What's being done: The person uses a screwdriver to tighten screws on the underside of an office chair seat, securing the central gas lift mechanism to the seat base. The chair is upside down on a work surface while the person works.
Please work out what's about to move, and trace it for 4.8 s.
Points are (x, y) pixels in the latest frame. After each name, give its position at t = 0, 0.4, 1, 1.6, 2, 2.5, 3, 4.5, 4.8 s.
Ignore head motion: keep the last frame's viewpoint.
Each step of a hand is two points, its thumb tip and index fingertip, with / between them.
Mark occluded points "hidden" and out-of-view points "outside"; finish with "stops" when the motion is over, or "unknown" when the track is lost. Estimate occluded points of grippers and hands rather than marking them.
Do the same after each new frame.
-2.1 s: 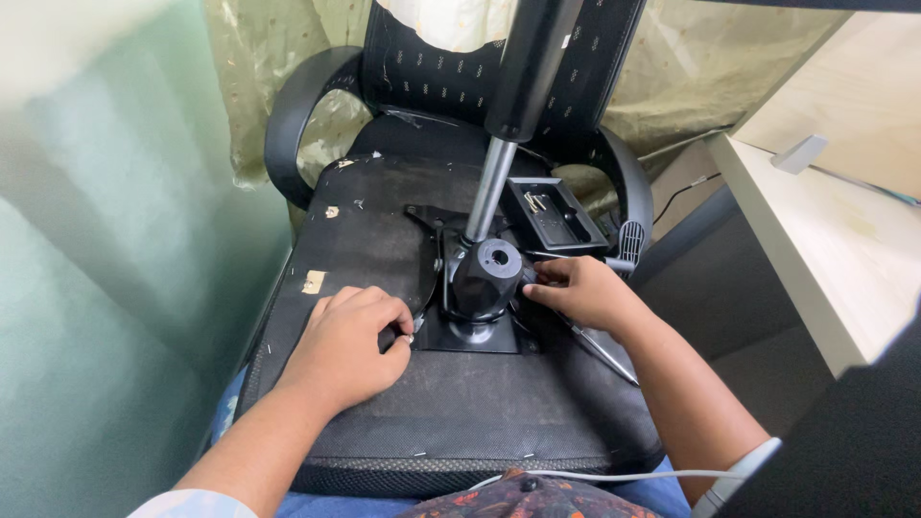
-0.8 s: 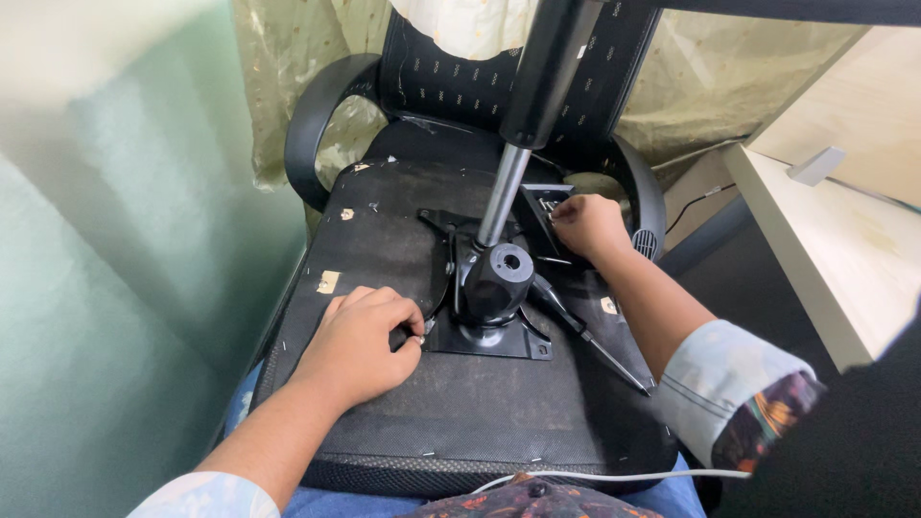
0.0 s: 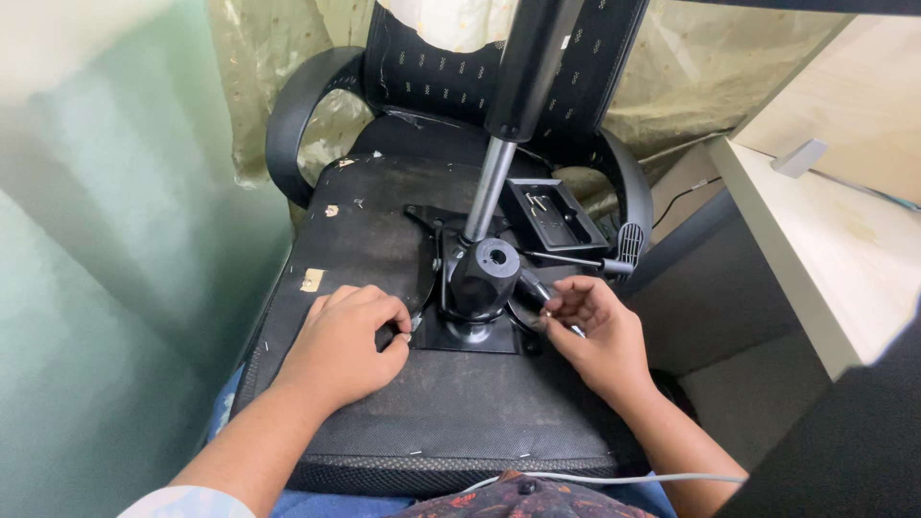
small silver screw: (544, 314) (537, 335) (537, 339) (525, 342) (522, 338) (532, 337) stops
left hand: (400, 339)/(400, 331) (399, 340)/(400, 331) (399, 341)/(400, 332) (409, 346)/(398, 332) (410, 346)/(399, 334) (410, 346)/(399, 332) (410, 347)/(399, 333) (465, 381)/(452, 369) (519, 376)/(519, 344)
right hand: (546, 318)/(556, 287) (539, 343)/(553, 291) (537, 349)/(542, 302) (526, 347)/(529, 336) (524, 340)/(525, 328) (533, 345)/(532, 322) (526, 340)/(535, 323) (532, 338)/(548, 344) (540, 344)/(531, 321)

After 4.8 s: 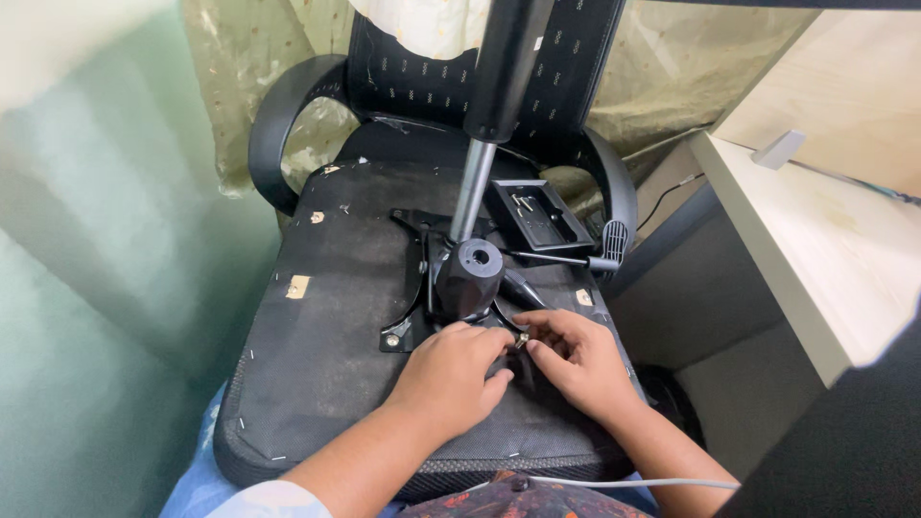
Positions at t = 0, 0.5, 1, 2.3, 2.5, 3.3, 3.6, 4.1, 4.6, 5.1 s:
black-handled screwdriver: (525, 294) (525, 294) (532, 297) (603, 252) (601, 257) (602, 261) stops
left hand: (508, 377)/(506, 345) (527, 350)/(511, 350) (523, 341)/(513, 340) (525, 343)/(523, 330) (526, 342)/(524, 328) (531, 348)/(518, 321) (526, 349)/(516, 316) (523, 350)/(518, 322) (525, 344)/(522, 337) (523, 348)/(519, 339)
right hand: (528, 345)/(519, 322) (532, 334)/(536, 336) (526, 317)/(533, 277) (605, 250)/(674, 177) (600, 257)/(668, 186) (625, 250)/(670, 194) (611, 237)/(660, 179) (619, 237)/(655, 187) (616, 250)/(656, 201) (612, 253)/(645, 194)

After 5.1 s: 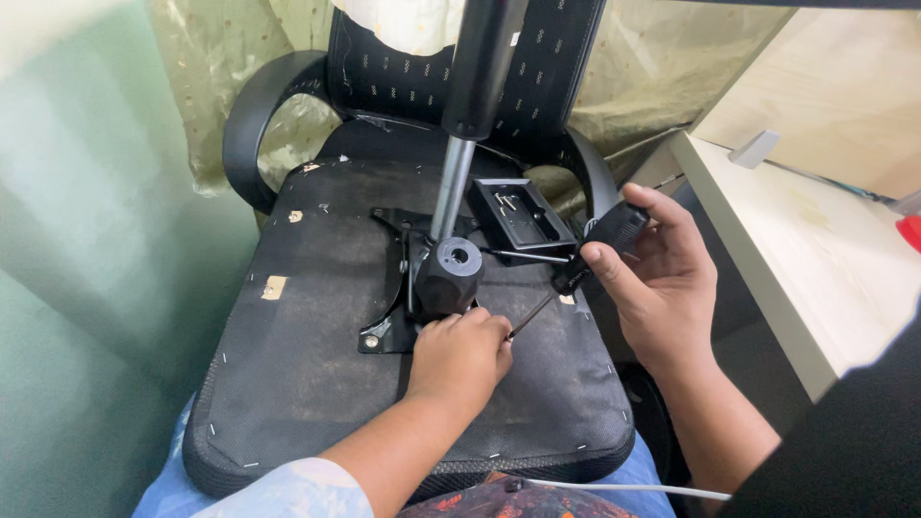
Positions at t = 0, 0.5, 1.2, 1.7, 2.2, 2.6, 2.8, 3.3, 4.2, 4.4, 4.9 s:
left hand: (505, 347)/(502, 339) (509, 350)/(496, 347) (510, 349)/(494, 350) (509, 346)/(496, 347) (503, 345)/(495, 347) (512, 357)/(495, 340) (514, 358)/(494, 338) (493, 346)/(478, 278) (493, 346)/(489, 349) stops
right hand: (592, 252)/(624, 193) (598, 252)/(632, 191) (592, 249)/(636, 210) (594, 246)/(649, 222) (594, 246)/(651, 218) (595, 254)/(635, 208) (585, 251)/(643, 225) (573, 259)/(618, 213) (609, 243)/(628, 195) (611, 244)/(626, 193) (619, 242)/(632, 201)

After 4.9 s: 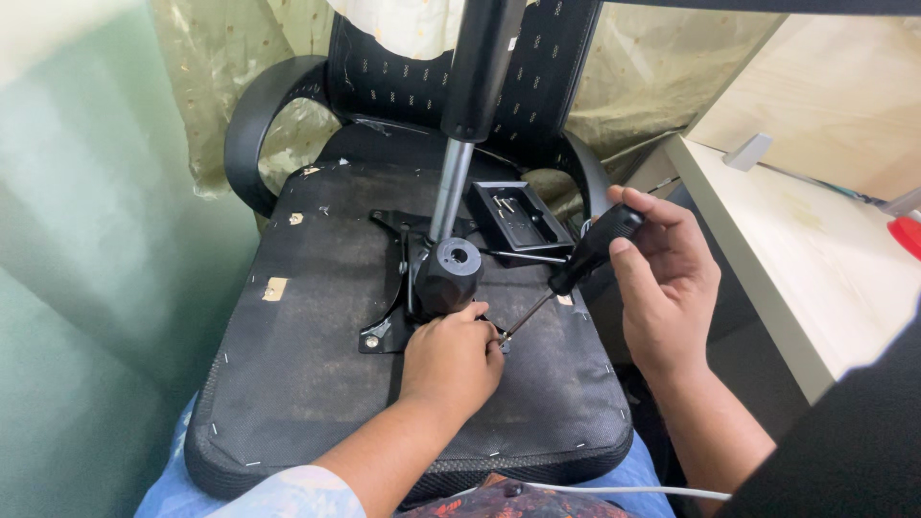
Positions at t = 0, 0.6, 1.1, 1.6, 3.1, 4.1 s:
right hand: (617, 241)/(629, 201) (620, 245)/(634, 202) (593, 247)/(630, 215) (592, 245)/(623, 204) (613, 245)/(628, 194) (594, 243)/(624, 204)

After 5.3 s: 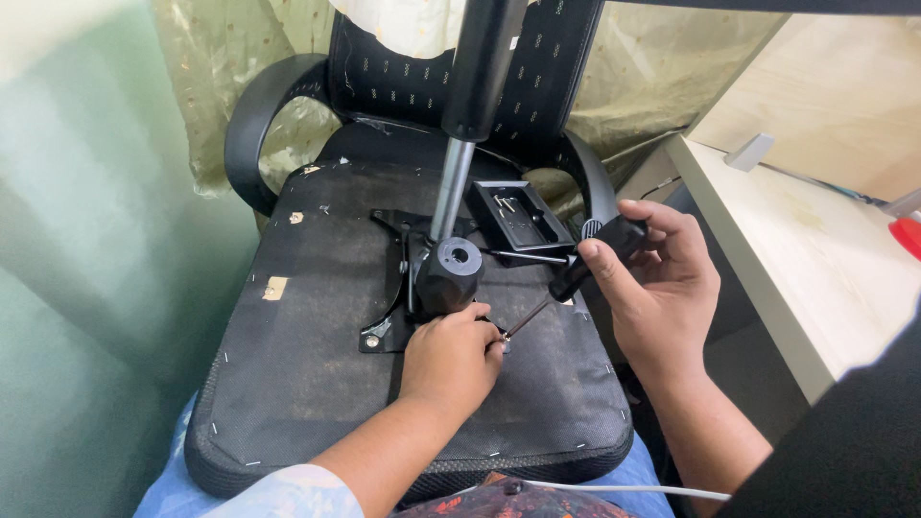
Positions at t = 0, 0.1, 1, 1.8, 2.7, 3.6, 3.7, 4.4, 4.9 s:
right hand: (588, 246)/(623, 206) (593, 242)/(621, 202) (606, 238)/(626, 203) (599, 242)/(618, 200) (611, 243)/(628, 197) (595, 243)/(631, 201) (607, 243)/(633, 204) (626, 247)/(643, 218) (599, 244)/(636, 217)

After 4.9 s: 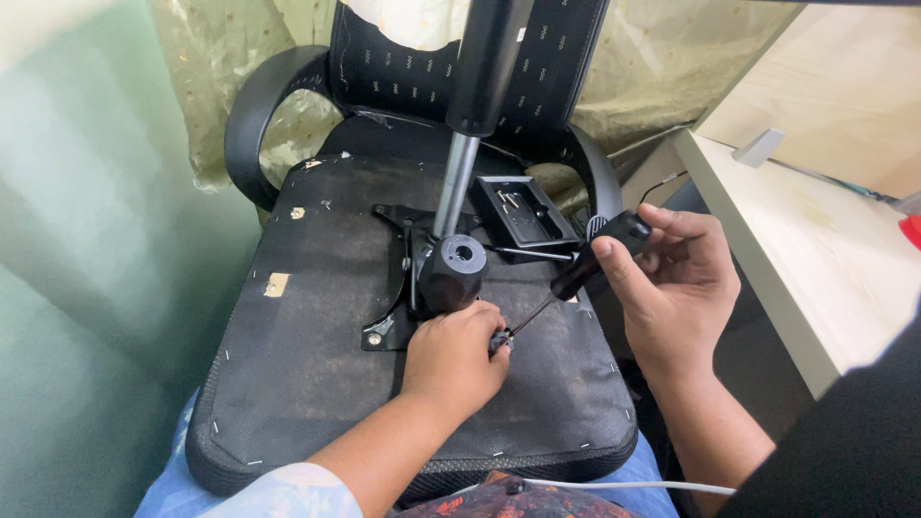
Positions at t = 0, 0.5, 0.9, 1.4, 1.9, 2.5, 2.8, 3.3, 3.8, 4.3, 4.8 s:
left hand: (505, 351)/(497, 334) (504, 353)/(497, 344) (503, 351)/(499, 346) (503, 352)/(499, 345) (504, 352)/(498, 348) (505, 349)/(497, 345) (503, 346)/(497, 344) (502, 341)/(506, 313) (524, 302)/(537, 272) (514, 298)/(506, 289) (520, 291)/(503, 282)
right hand: (606, 243)/(643, 216) (614, 243)/(643, 212) (621, 239)/(644, 210) (602, 248)/(635, 200) (632, 242)/(655, 195) (626, 238)/(635, 197) (619, 238)/(638, 199) (638, 238)/(648, 192) (631, 243)/(645, 193) (623, 244)/(641, 190) (639, 250)/(645, 209)

